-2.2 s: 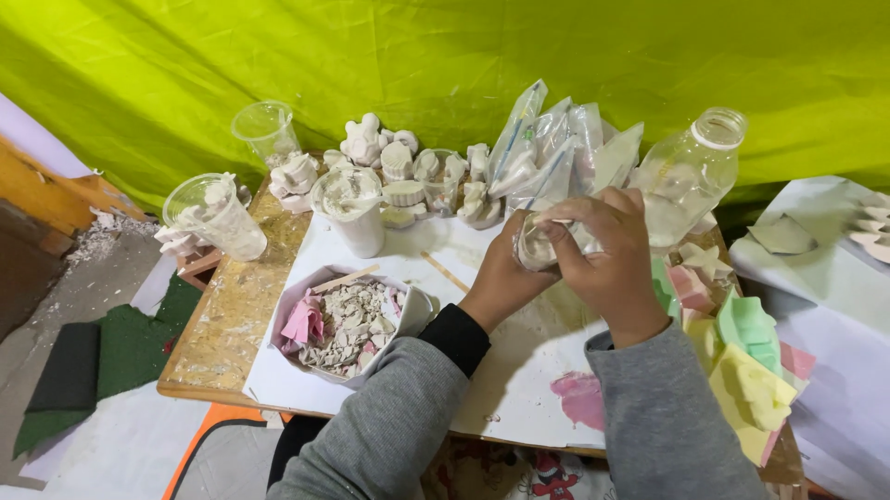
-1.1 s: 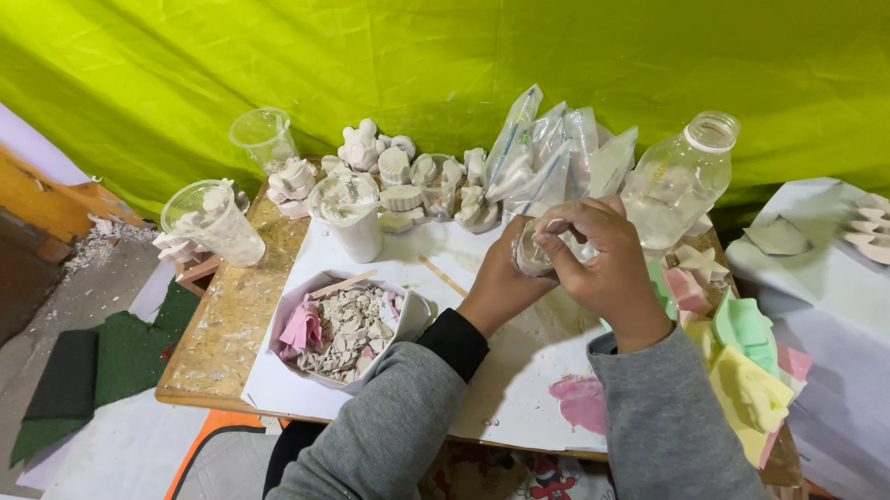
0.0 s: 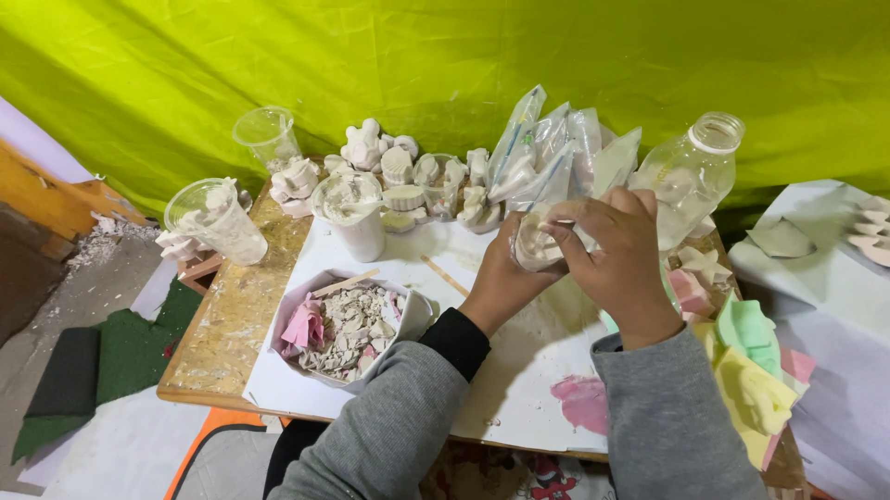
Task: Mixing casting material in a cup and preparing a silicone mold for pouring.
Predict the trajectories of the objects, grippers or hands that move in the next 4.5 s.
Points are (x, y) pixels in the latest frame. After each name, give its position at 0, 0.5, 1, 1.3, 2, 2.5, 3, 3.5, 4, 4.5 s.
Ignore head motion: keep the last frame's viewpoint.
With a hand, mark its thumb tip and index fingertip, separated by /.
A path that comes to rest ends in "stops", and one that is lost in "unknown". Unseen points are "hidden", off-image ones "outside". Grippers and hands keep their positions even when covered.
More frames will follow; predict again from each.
left hand: (582, 258)/(548, 222) (571, 267)/(542, 230) (559, 261)/(545, 220) (571, 259)/(546, 225) (559, 260)/(539, 229) (569, 271)/(544, 230) (579, 265)/(546, 222) (573, 266)/(545, 225) (568, 263)/(541, 225) (563, 254)/(537, 222)
right hand: (547, 224)/(553, 219) (539, 228)/(544, 226) (539, 225)/(549, 220) (562, 210)/(576, 208) (533, 228)/(543, 225) (539, 225)/(548, 224) (556, 215)/(565, 211) (545, 226)/(554, 218) stops

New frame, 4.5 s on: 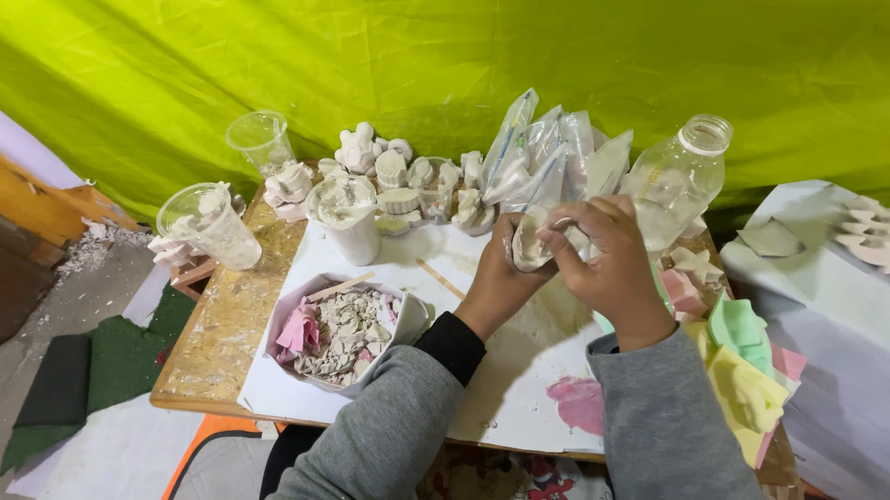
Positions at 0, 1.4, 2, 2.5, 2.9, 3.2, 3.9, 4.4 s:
left hand: (559, 255)/(533, 224) (553, 271)/(545, 226) (548, 260)/(537, 219) (555, 256)/(538, 221) (546, 255)/(537, 218) (551, 256)/(538, 219) (544, 247)/(536, 215) (539, 248)/(535, 224)
right hand: (540, 229)/(548, 224) (529, 234)/(544, 231) (544, 222)/(557, 223) (556, 213)/(565, 214) (546, 218)/(556, 220) (545, 215)/(556, 216) (539, 229)/(555, 230) (539, 224)/(554, 230)

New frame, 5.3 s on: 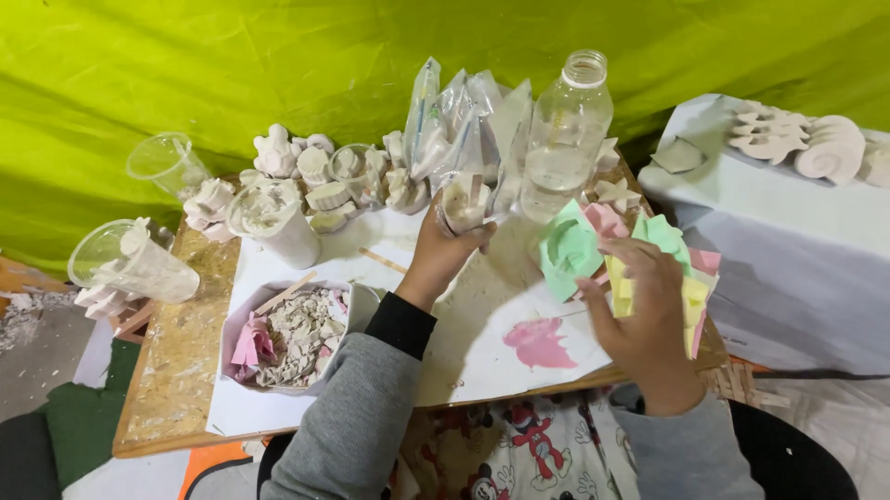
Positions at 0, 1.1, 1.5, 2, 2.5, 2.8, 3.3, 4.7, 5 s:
small clear plastic mixing cup: (463, 204) (469, 206) (469, 204) (460, 202) (465, 208) (481, 235) (486, 252) (497, 264) (494, 264)
wooden stirring stick: (476, 192) (487, 200) (485, 198) (474, 194) (488, 212) (510, 249) (520, 270) (521, 273) (522, 276)
mint green silicone mold: (661, 240) (660, 233) (739, 231) (619, 278) (508, 289) stops
left hand: (492, 224)/(474, 194) (493, 230)/(478, 200) (494, 230)/(479, 194) (486, 224)/(469, 180) (484, 233)/(474, 187) (477, 264)/(497, 222) (464, 279)/(494, 243) (460, 274)/(488, 244) (460, 271)/(486, 237)
right hand: (574, 281)/(604, 246) (676, 255)/(703, 229) (741, 246)/(786, 244) (659, 277)/(624, 246) (517, 296)/(552, 252) (520, 287)/(533, 264) (521, 300)/(534, 268) (530, 281)/(523, 282) (538, 278)/(529, 281)

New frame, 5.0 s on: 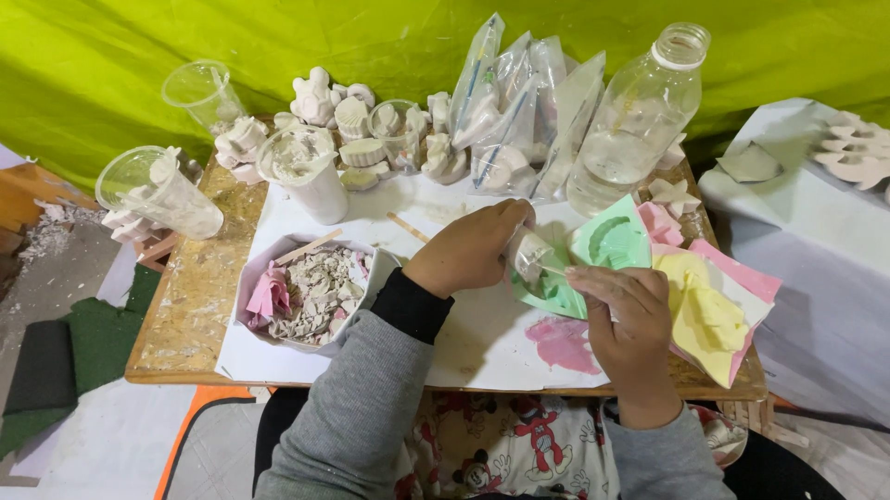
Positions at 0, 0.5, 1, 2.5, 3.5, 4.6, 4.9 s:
wooden stirring stick: (560, 274) (560, 275) (555, 277) (557, 285) (565, 294) (573, 269) (571, 275)
right hand: (578, 278)/(567, 280) (570, 282)/(560, 281) (568, 283)/(555, 287) (564, 290)/(561, 271) (565, 294)/(562, 289) (579, 276)/(578, 285) (570, 274)/(573, 283)

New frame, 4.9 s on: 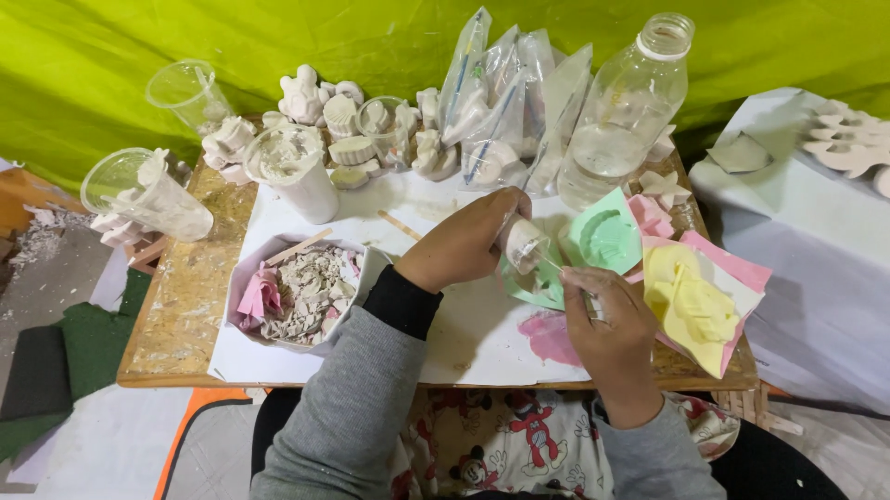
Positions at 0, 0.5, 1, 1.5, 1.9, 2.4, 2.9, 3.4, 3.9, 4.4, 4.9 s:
wooden stirring stick: (560, 269) (560, 265) (557, 266) (553, 269) (551, 272) (548, 280) (547, 289) (555, 290) (561, 272) (556, 257) (544, 255)
left hand: (495, 246)/(524, 220) (502, 251)/(533, 226) (496, 248)/(529, 224) (495, 242)/(523, 220) (487, 232)/(514, 210) (490, 227)/(516, 202) (489, 227)/(516, 205) (491, 235)/(517, 209) (487, 236)/(517, 201) (492, 247)/(534, 219) (497, 239)/(538, 210)
right hand: (560, 269)/(563, 277) (565, 269)/(566, 277) (569, 271)/(568, 280) (572, 272)/(569, 277) (573, 275)/(573, 280) (551, 285)/(566, 272) (560, 288)/(567, 281) (567, 288)/(572, 284) (594, 287)/(615, 299) (551, 261)/(565, 262) (552, 257)/(547, 260)

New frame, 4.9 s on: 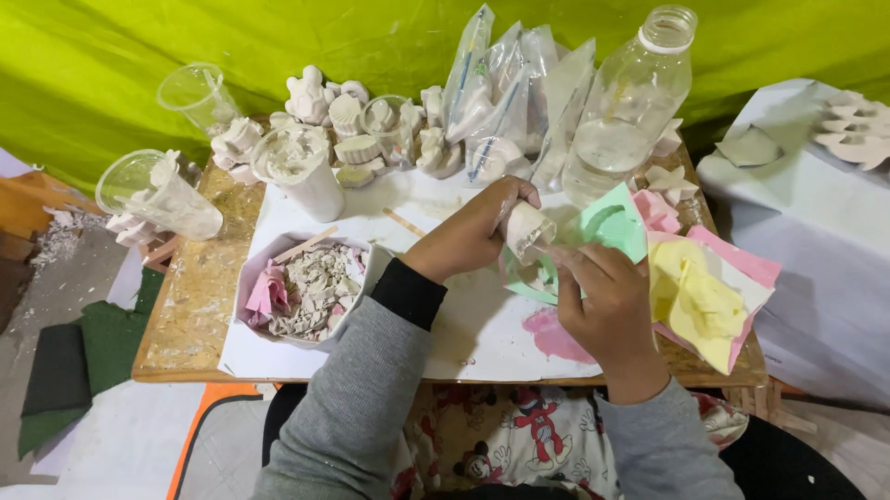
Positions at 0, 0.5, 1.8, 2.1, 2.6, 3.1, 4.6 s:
small clear plastic mixing cup: (527, 229) (532, 239) (530, 230) (529, 229) (528, 231) (524, 232) (514, 210)
wooden stirring stick: (549, 250) (565, 252) (569, 256) (580, 252) (577, 258) (568, 259) (552, 274)
left hand: (502, 234)/(543, 205) (505, 227)/(541, 214) (504, 216)/(537, 203) (501, 221)/(536, 201) (502, 222)/(539, 203) (503, 216)/(530, 211) (485, 208)/(518, 182)
right hand: (557, 252)/(552, 255) (571, 251)/(578, 270) (570, 261)/(579, 262) (583, 255)/(585, 256) (576, 258)/(579, 258) (578, 259)/(582, 261) (577, 274)/(576, 276)

